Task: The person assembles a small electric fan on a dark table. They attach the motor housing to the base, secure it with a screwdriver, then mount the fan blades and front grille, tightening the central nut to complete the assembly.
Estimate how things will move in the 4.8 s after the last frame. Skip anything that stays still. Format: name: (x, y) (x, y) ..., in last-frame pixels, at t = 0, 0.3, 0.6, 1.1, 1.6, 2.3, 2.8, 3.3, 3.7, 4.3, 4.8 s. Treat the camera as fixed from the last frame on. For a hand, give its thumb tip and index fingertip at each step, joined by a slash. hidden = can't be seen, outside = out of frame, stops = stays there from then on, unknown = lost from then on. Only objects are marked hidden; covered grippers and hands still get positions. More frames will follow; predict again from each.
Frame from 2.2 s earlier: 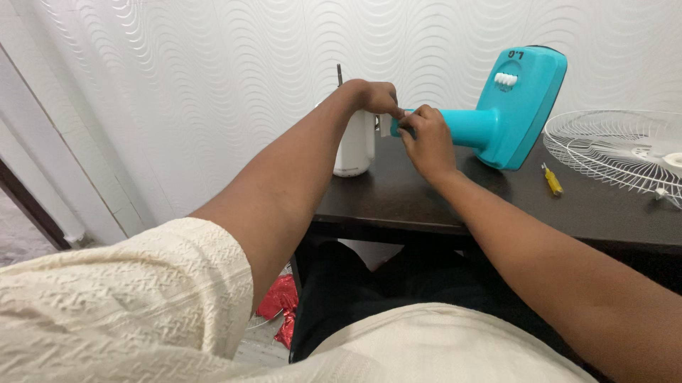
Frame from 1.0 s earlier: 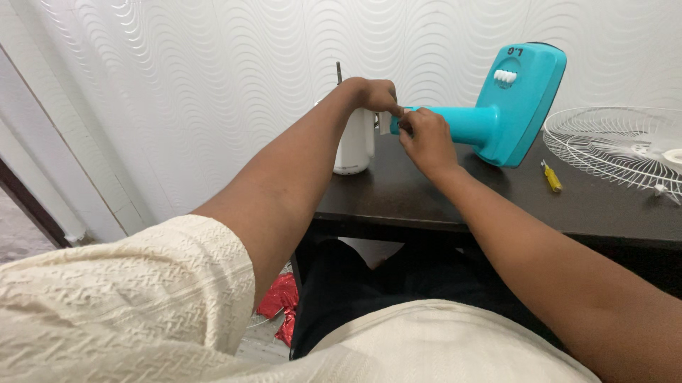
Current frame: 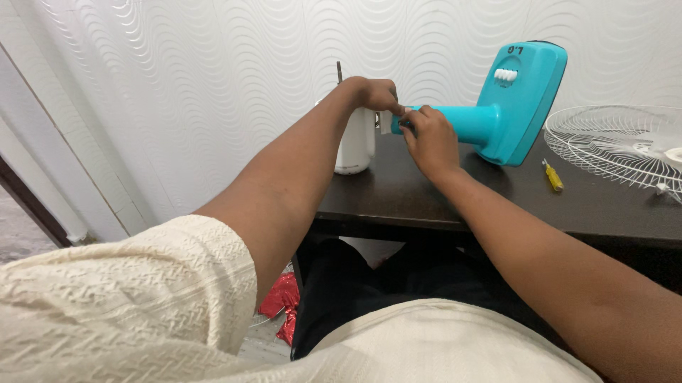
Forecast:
right hand: (401, 128)/(407, 123) (401, 132)/(404, 121) (401, 129)/(411, 136) (400, 128)/(408, 131) (400, 127)/(405, 127) (400, 122)/(407, 128) (403, 131)/(405, 127) (400, 120)/(399, 136) (400, 131)/(402, 126) stops

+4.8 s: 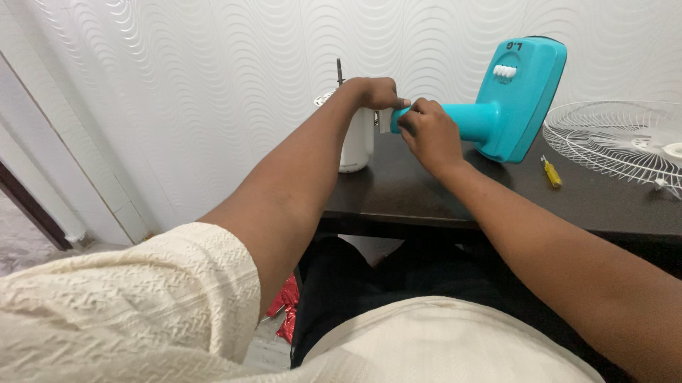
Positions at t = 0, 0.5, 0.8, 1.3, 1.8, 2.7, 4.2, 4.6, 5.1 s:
teal fan stand with white motor: (473, 121) (474, 122) (474, 123) (451, 120) (447, 119) (448, 127) (469, 124) (461, 125) (461, 127)
yellow screwdriver: (551, 171) (551, 171) (551, 171) (551, 171) (551, 171) (551, 171) (421, 95) (407, 94) (399, 95)
left hand: (410, 105)/(390, 104) (410, 106)/(390, 103) (410, 106)/(391, 103) (404, 132)/(388, 111) (397, 140)/(392, 115) (407, 151)/(395, 126) (402, 150)/(391, 122) stops
right hand: (401, 130)/(401, 124) (403, 121)/(406, 124) (400, 120)/(403, 124) (444, 134)/(444, 95) (437, 140)/(441, 108) (436, 153)/(437, 117) (426, 81)/(425, 66) (411, 80)/(410, 67) (400, 74)/(396, 66)

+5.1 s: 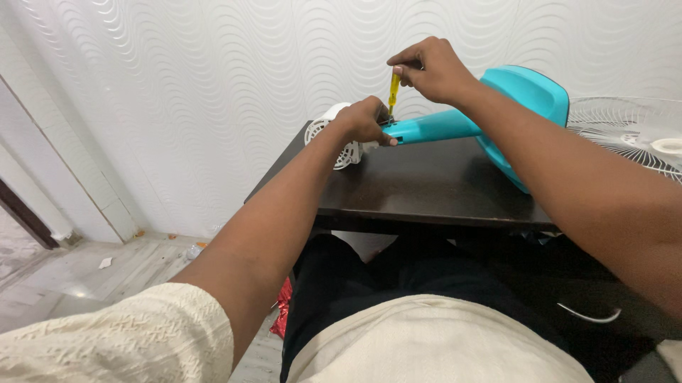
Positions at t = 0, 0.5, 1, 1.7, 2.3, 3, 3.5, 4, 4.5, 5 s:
left hand: (393, 149)/(382, 119) (394, 147)/(384, 120) (397, 146)/(381, 117) (402, 94)/(386, 89) (400, 94)/(388, 87) (400, 94)/(390, 91) (402, 94)/(386, 92) (398, 92)/(394, 87) (401, 93)/(395, 92) (396, 94)/(396, 95)
right hand: (394, 70)/(390, 62) (380, 76)/(410, 79) (381, 69)/(379, 71) (382, 71)/(403, 63) (390, 73)/(400, 70) (385, 75)/(402, 67) (389, 70)/(389, 62) (386, 73)/(382, 66) (388, 70)/(397, 64) (381, 71)/(399, 70)

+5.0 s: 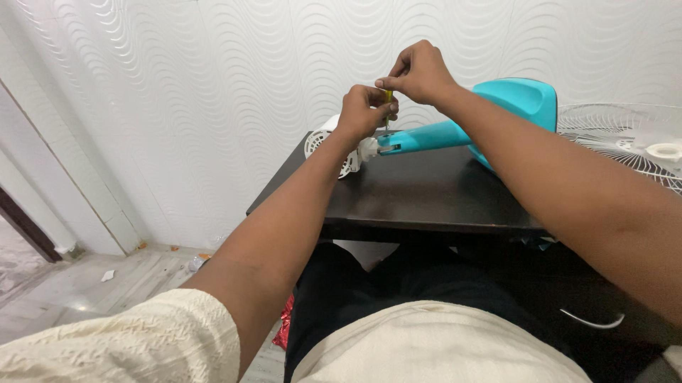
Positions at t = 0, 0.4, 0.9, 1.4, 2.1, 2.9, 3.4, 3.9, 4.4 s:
left hand: (395, 106)/(395, 106) (392, 102)/(395, 103) (396, 112)/(382, 113) (395, 113)/(391, 113) (396, 113)/(388, 116) (396, 113)/(392, 114) stops
right hand: (380, 83)/(397, 82) (381, 83)/(373, 76) (379, 88)/(380, 82) (377, 91)/(389, 85) (375, 91)/(391, 83) (385, 89)/(382, 82) (383, 90)/(383, 83) (382, 92)/(389, 81) (380, 91)/(395, 84)

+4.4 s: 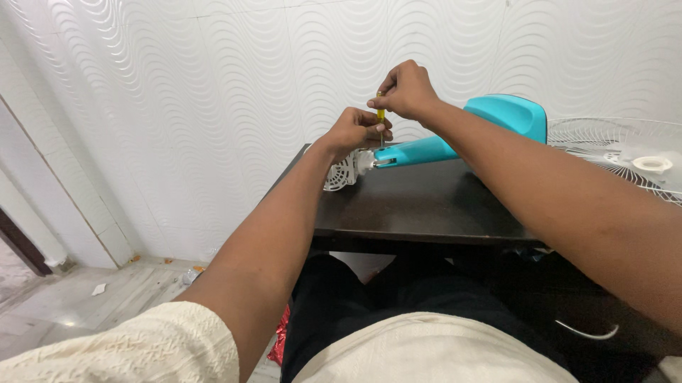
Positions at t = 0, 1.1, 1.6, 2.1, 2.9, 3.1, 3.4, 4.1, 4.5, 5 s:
teal fan stand with white motor: (439, 149) (439, 149) (441, 143) (444, 145) (439, 144) (439, 145) (433, 144) (448, 137) stops
yellow screwdriver: (382, 117) (442, 186) (437, 186) (439, 183) (439, 167) (437, 170) (435, 168) (481, 191) (516, 167) (563, 134)
left hand: (384, 125)/(389, 126) (345, 129)/(328, 113) (347, 140)/(323, 131) (369, 171)/(352, 134) (375, 172)/(363, 147) (372, 120)/(358, 101) (353, 140)/(346, 135) (409, 161)/(398, 134) (405, 166)/(398, 142) (388, 156)/(384, 125)
right hand: (372, 105)/(386, 98) (420, 151)/(421, 159) (443, 127)/(443, 146) (450, 129)/(450, 144) (442, 133)/(441, 140) (442, 134)/(440, 143) (437, 133)/(435, 141) (448, 167)/(439, 175) (614, 166)/(639, 177) (615, 182)/(630, 185)

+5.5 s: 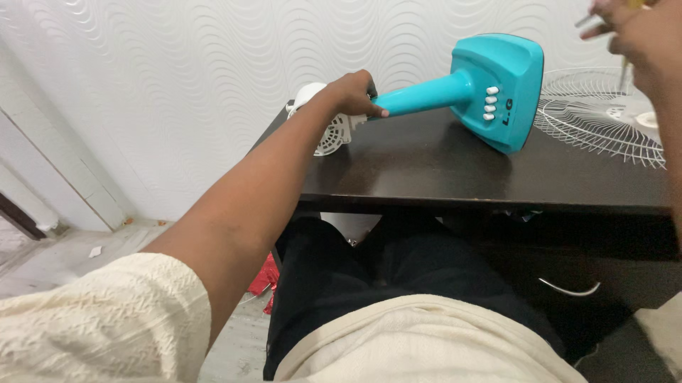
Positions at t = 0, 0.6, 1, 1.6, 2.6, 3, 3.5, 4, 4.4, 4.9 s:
teal fan stand with white motor: (445, 90) (467, 74) (453, 89) (456, 86) (456, 86) (456, 86) (456, 86) (456, 86) (422, 101) (422, 99)
yellow screwdriver: (629, 43) (407, 71) (395, 80) hidden (433, 118) (433, 119) (434, 120) (397, 70) (364, 68) (374, 65)
bolt with white knob: (591, 13) (378, 81) (372, 94) stops
left hand: (382, 118)/(369, 96) (387, 119)/(370, 85) (380, 120)/(364, 96) (377, 100)/(363, 96) (362, 102)/(376, 89) (351, 91)/(367, 86) (360, 102)/(382, 93) (322, 65)/(314, 57) (329, 96)/(320, 98) (330, 93)/(318, 93)
right hand: (603, 7)/(599, 5) (387, 81)/(380, 72) (378, 94)/(375, 81) (382, 60)/(384, 92) (384, 56)/(387, 90) (381, 59)/(392, 98) (388, 57)/(383, 81) (368, 80)/(374, 79) (360, 92)/(357, 86) (368, 85)/(365, 82)

